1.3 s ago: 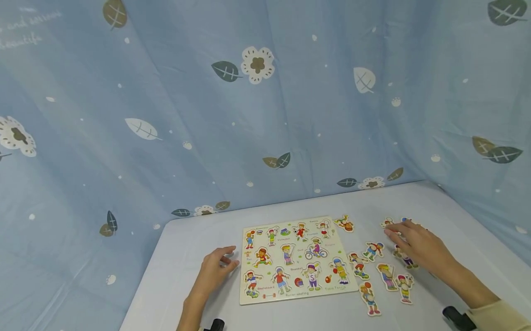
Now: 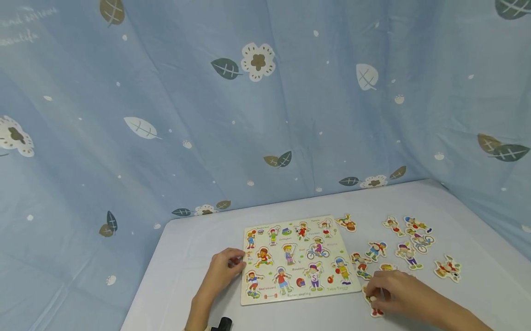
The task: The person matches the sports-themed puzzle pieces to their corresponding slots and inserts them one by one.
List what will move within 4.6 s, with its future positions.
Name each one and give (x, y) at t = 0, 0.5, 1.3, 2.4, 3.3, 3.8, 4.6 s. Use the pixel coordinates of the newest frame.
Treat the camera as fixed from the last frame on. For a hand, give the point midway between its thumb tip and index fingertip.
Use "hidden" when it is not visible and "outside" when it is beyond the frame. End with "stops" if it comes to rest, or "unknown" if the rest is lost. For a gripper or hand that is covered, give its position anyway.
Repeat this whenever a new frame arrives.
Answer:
basketball player puzzle piece: (374, 301) (374, 301) (374, 298) (314, 257) (268, 240) (251, 240) (251, 240)
right hand: (369, 306) (370, 306) (371, 302) (311, 257) (264, 242) (250, 241) (249, 242)

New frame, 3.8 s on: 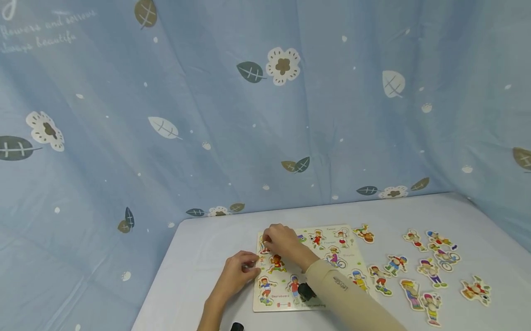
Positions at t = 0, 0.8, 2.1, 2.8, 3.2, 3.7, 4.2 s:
right hand: (263, 245) (262, 247) (267, 254) (296, 261) (326, 264) (368, 272) (396, 291)

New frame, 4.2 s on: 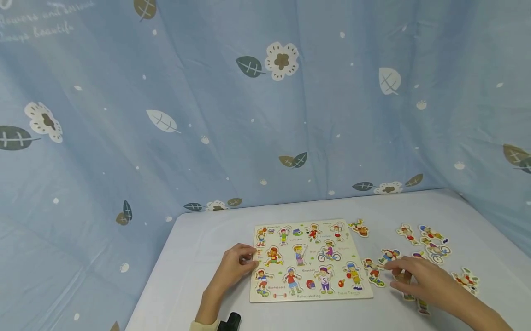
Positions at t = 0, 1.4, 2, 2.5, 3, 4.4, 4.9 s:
green-clad child puzzle piece: (422, 304) (423, 303) (423, 301) (414, 297) (401, 283) (325, 248) (311, 241)
right hand: (389, 282) (420, 304) (420, 303) (412, 296) (403, 285) (322, 251) (308, 243)

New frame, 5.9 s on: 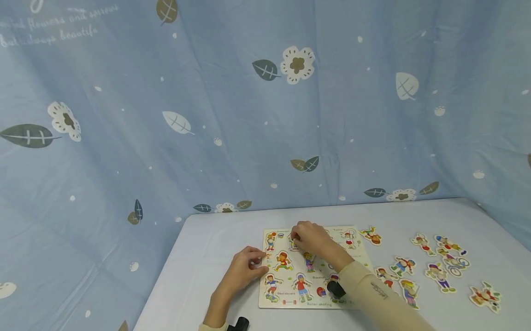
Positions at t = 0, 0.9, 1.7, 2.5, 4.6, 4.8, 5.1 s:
right hand: (292, 243) (290, 242) (290, 243) (313, 258) unknown

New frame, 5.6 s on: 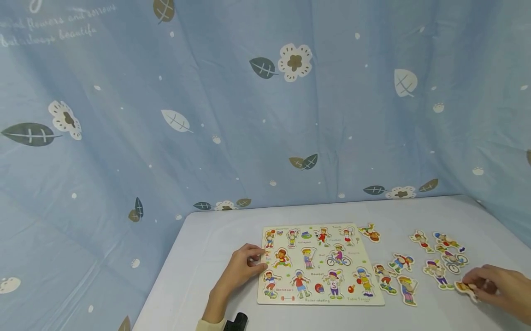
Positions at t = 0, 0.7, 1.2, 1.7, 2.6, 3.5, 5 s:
soccer player puzzle piece: (469, 290) (408, 267) (368, 251) (326, 238) stops
right hand: (471, 294) (411, 270) (366, 252) (329, 240) (322, 237) (333, 240) (424, 245)

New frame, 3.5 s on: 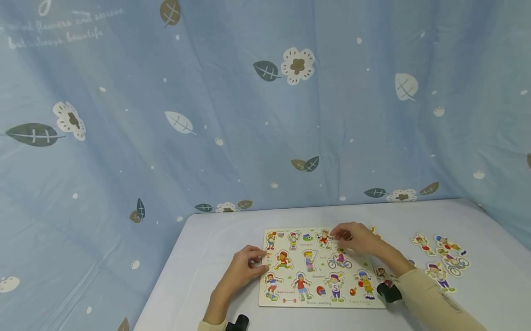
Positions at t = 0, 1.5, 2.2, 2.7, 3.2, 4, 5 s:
child in red shorts puzzle piece: (422, 244) (423, 243) (422, 243) (419, 243) (402, 242) (361, 240) (351, 238)
right hand: (335, 242) (425, 248) (425, 248) (422, 247) (403, 245) (359, 240) (346, 240)

